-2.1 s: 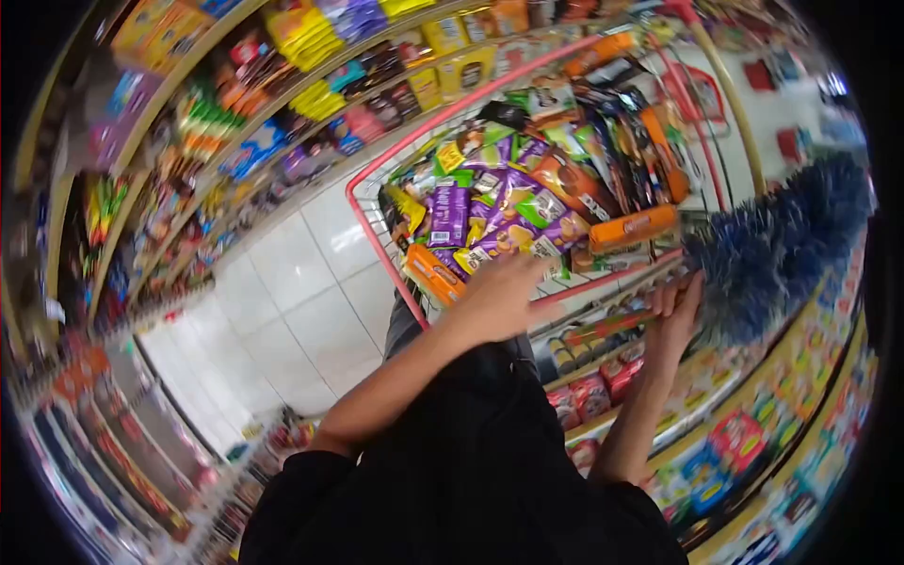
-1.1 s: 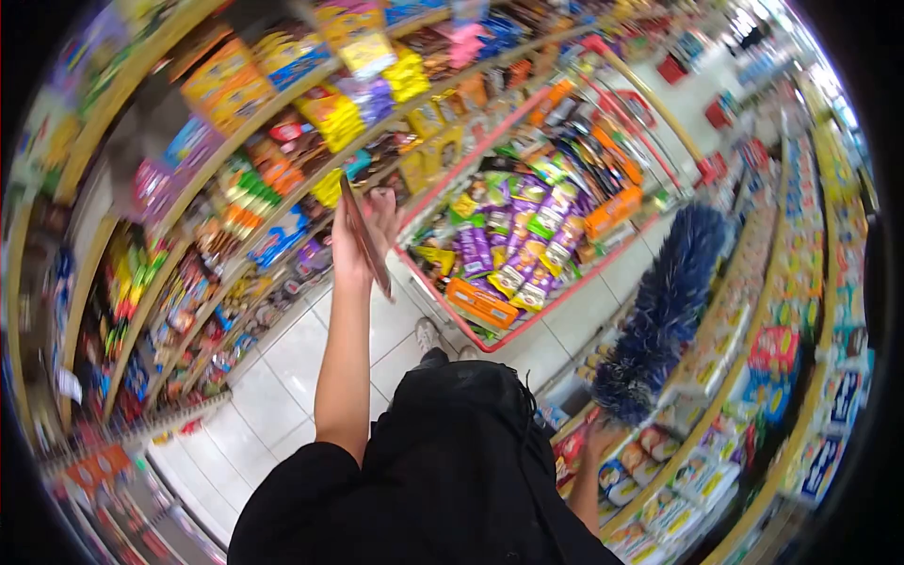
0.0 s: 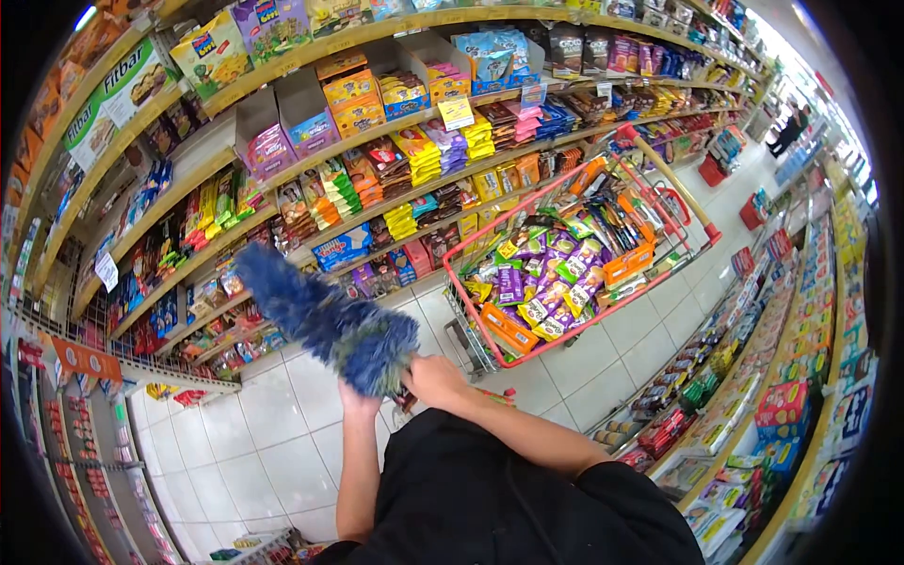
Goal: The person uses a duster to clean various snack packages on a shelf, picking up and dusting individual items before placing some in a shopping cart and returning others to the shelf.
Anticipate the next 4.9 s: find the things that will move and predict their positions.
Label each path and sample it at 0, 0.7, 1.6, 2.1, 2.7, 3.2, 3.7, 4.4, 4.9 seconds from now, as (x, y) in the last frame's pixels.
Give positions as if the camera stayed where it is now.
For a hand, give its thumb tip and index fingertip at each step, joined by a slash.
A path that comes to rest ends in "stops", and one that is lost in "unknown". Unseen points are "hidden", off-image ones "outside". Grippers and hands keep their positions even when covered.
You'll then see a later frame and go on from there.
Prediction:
blue feather duster: (339, 328) (322, 315) (297, 317) (291, 328) (280, 331) (268, 352) (284, 330) (300, 319) (278, 341)
brown and orange Nextar cookie pack: (401, 397) hidden (269, 366) (262, 364) (274, 384) (273, 384) (272, 384) (290, 383) hidden
left hand: (342, 355)/(363, 340) (289, 323)/(306, 313) (248, 350)/(256, 340) (241, 358)/(250, 346) (257, 349)/(268, 341) (248, 359)/(256, 348) (257, 358)/(273, 348) (279, 355)/(287, 349) (238, 349)/(247, 334)
right hand: (402, 372)/(415, 369) (353, 364)/(375, 363) (313, 358)/(331, 366) (311, 375)/(331, 378) (308, 379)/(325, 381) (298, 395)/(315, 397) (312, 387)/(329, 387) (328, 378)/(341, 377) (312, 396)/(327, 396)

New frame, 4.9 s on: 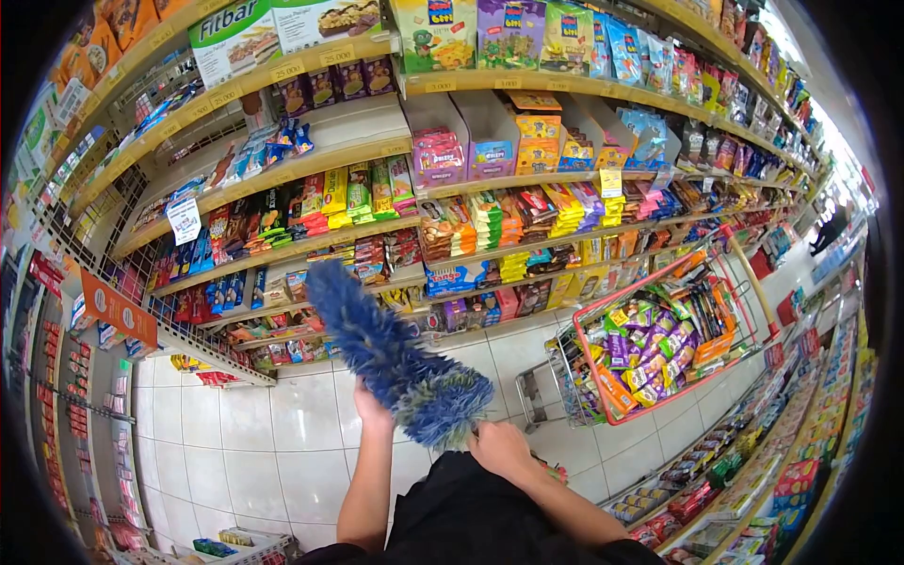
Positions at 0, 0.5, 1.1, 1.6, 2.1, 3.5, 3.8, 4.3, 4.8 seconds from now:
blue feather duster: (398, 364) (457, 357) (635, 329) (633, 330) (632, 320) stops
brown and orange Nextar cookie pack: hidden hidden (560, 333) (538, 332) (561, 329) (373, 356) (340, 351) (316, 331) (257, 274)
left hand: (364, 367)/(382, 352) (449, 354)/(469, 347) (560, 319)/(566, 313) (526, 316)/(529, 314) (537, 331)/(539, 325) (344, 349)/(349, 347) (316, 349)/(321, 344) (291, 330)/(295, 330) (229, 278)/(237, 273)
right hand: (471, 436)/(482, 437) (546, 429)/(553, 430) (662, 394)/(666, 393) (673, 390)/(693, 375) (596, 318)/(595, 309) (414, 352)/(415, 348) (374, 346)/(377, 342) (345, 324)/(348, 321) (284, 267)/(289, 265)

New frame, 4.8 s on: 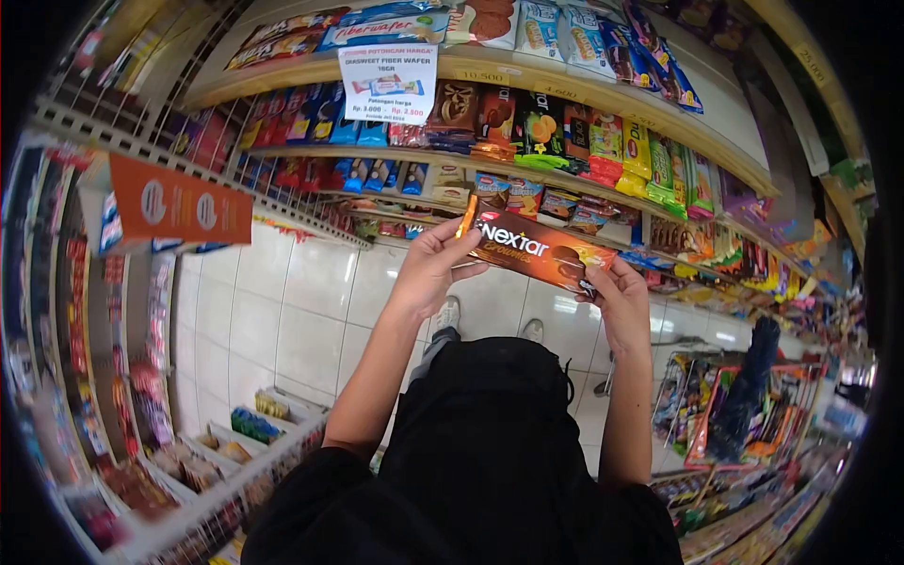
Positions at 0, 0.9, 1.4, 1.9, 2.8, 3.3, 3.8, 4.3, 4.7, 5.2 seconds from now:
blue feather duster: (743, 398) (743, 398) (743, 398) (743, 398) (741, 404) (718, 481) (629, 522) (731, 516) (724, 379) (591, 397)
brown and orange Nextar cookie pack: (535, 249) (495, 122) (500, 126) (508, 125) hidden hidden hidden hidden hidden hidden
white and orange Go Potato biscuit pack: hidden hidden hidden hidden hidden (796, 396) (795, 398) (771, 422) (732, 428) hidden
left hand: (472, 229)/(481, 217) (477, 162)/(478, 115) (469, 163)/(482, 118) (493, 174)/(502, 114) (594, 392)/(595, 364) (732, 390)/(733, 382) (777, 394)/(788, 386) (764, 390)/(770, 390) (719, 385)/(737, 381) (624, 399)/(641, 390)
right hand: (592, 267)/(587, 253) (499, 140)/(502, 147) (502, 143)/(506, 153) (504, 181)/(499, 205) (714, 475)/(719, 477) (659, 505)/(657, 512) (602, 526)/(593, 531) (672, 536)/(672, 536) (719, 482)/(720, 476) (654, 464)/(652, 454)

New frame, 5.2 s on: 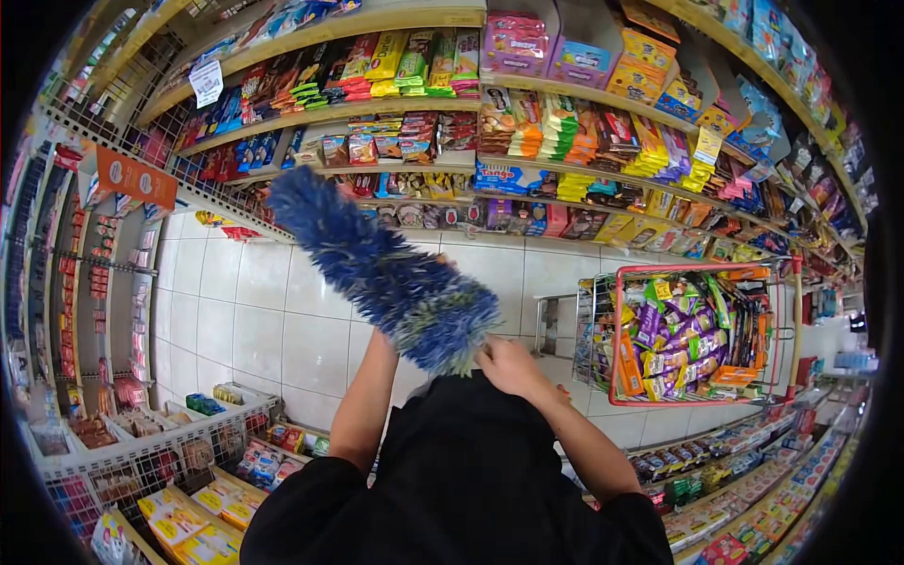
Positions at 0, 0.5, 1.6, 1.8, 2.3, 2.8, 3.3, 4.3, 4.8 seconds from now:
blue feather duster: (393, 280) (322, 278) (319, 273) (331, 237) (299, 245) (290, 266) (303, 277) (285, 277) (273, 305)
white and orange Go Potato biscuit pack: hidden hidden (322, 311) (313, 294) (286, 308) (290, 321) (316, 336) (308, 331) (304, 326)
left hand: (405, 264)/(436, 260) (310, 274)/(328, 260) (317, 274)/(338, 279) (315, 282)/(319, 292) (290, 296)/(303, 281) (284, 294)/(297, 296) (329, 318)/(326, 294) (310, 311)/(322, 314) (284, 285)/(297, 269)
right hand: (474, 350)/(484, 346) (412, 337)/(431, 335) (405, 323)/(422, 321) (406, 308)/(422, 310) (389, 307)/(407, 307) (373, 311)/(394, 308) (395, 319)/(416, 316) (370, 317)/(390, 316) (354, 341)/(377, 339)

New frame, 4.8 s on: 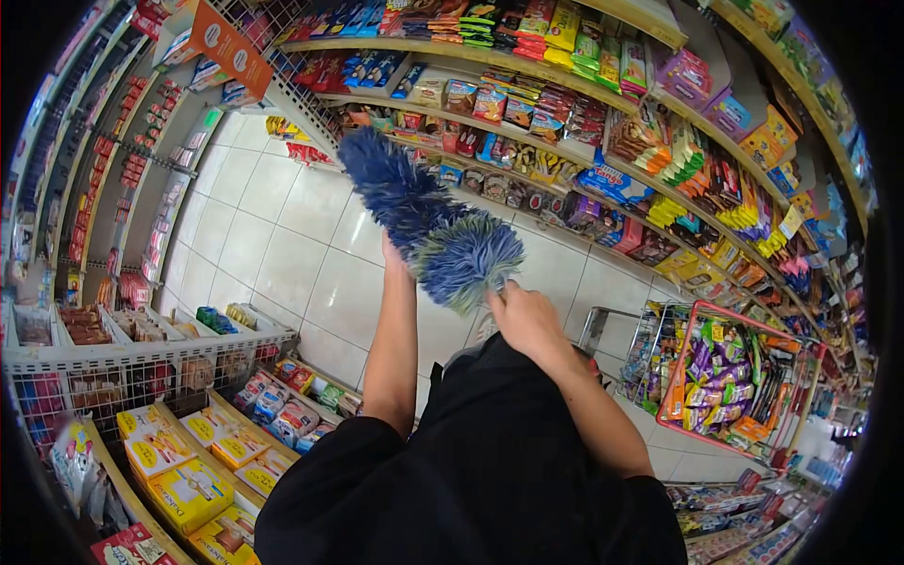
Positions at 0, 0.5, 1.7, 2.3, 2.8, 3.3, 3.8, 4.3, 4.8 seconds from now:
blue feather duster: (431, 226) (448, 222) (458, 210) (476, 199) (494, 196) (449, 229) (494, 213) (586, 267) (628, 286)
white and orange Go Potato biscuit pack: (422, 263) (415, 255) (418, 232) (433, 253) (444, 267) (425, 276) (463, 282) (548, 234) (670, 278)
left hand: (389, 213)/(410, 200) (395, 233)/(416, 219) (389, 224)/(408, 212) (413, 237)/(437, 228) (434, 252)/(454, 258) (404, 237)/(433, 231) (445, 251)/(472, 256) (541, 220)/(543, 214) (672, 275)/(666, 252)
right hand: (492, 295)/(508, 300) (497, 289)/(515, 293) (520, 277)/(533, 280) (533, 275)/(545, 280) (548, 276)/(559, 282) (517, 303)/(531, 307) (574, 303)/(581, 310) (653, 359)/(649, 364) (691, 383)/(682, 388)

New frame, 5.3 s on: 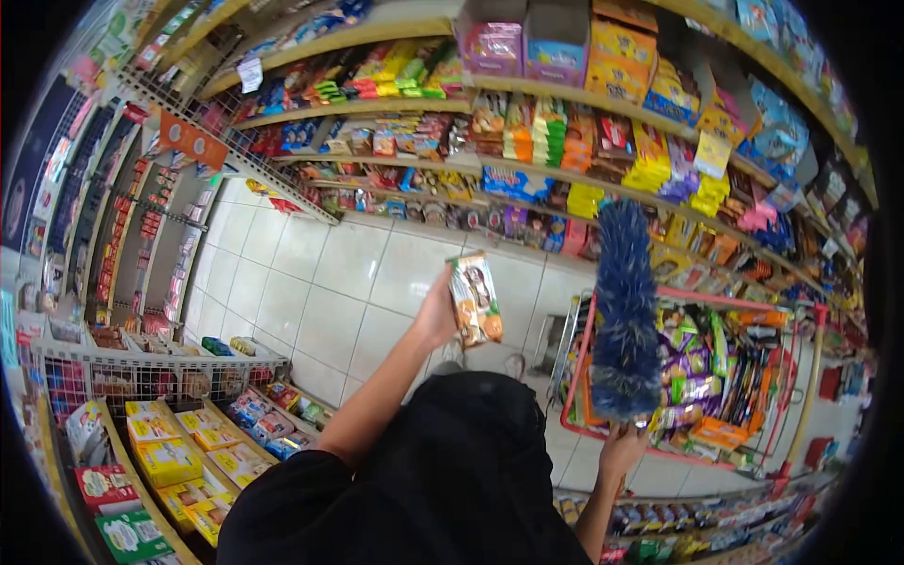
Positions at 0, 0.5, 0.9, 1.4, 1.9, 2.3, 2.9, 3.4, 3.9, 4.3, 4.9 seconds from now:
white and orange Go Potato biscuit pack: (475, 299) (473, 296) (482, 247) (441, 170) (509, 142) (496, 121) (494, 106) (491, 108) (491, 107) (497, 113) hidden
left hand: (448, 264)/(481, 266) (458, 277)/(476, 275) (458, 219)/(490, 221) (424, 139)/(443, 141) (468, 145)/(476, 146) (479, 129)/(473, 125) (479, 107)/(480, 113) (479, 109)/(480, 114) (478, 111)/(476, 120) (480, 114)/(473, 122) (439, 293)/(439, 294)
right hand: (620, 423)/(628, 425) (632, 394)/(658, 380) (500, 277)/(508, 266) (447, 185)/(455, 187) (506, 153)/(516, 161) (501, 119)/(516, 124) (497, 106)/(516, 100) (496, 106)/(513, 99) (493, 107)/(510, 102) (505, 120)/(517, 120) (589, 431)/(602, 438)

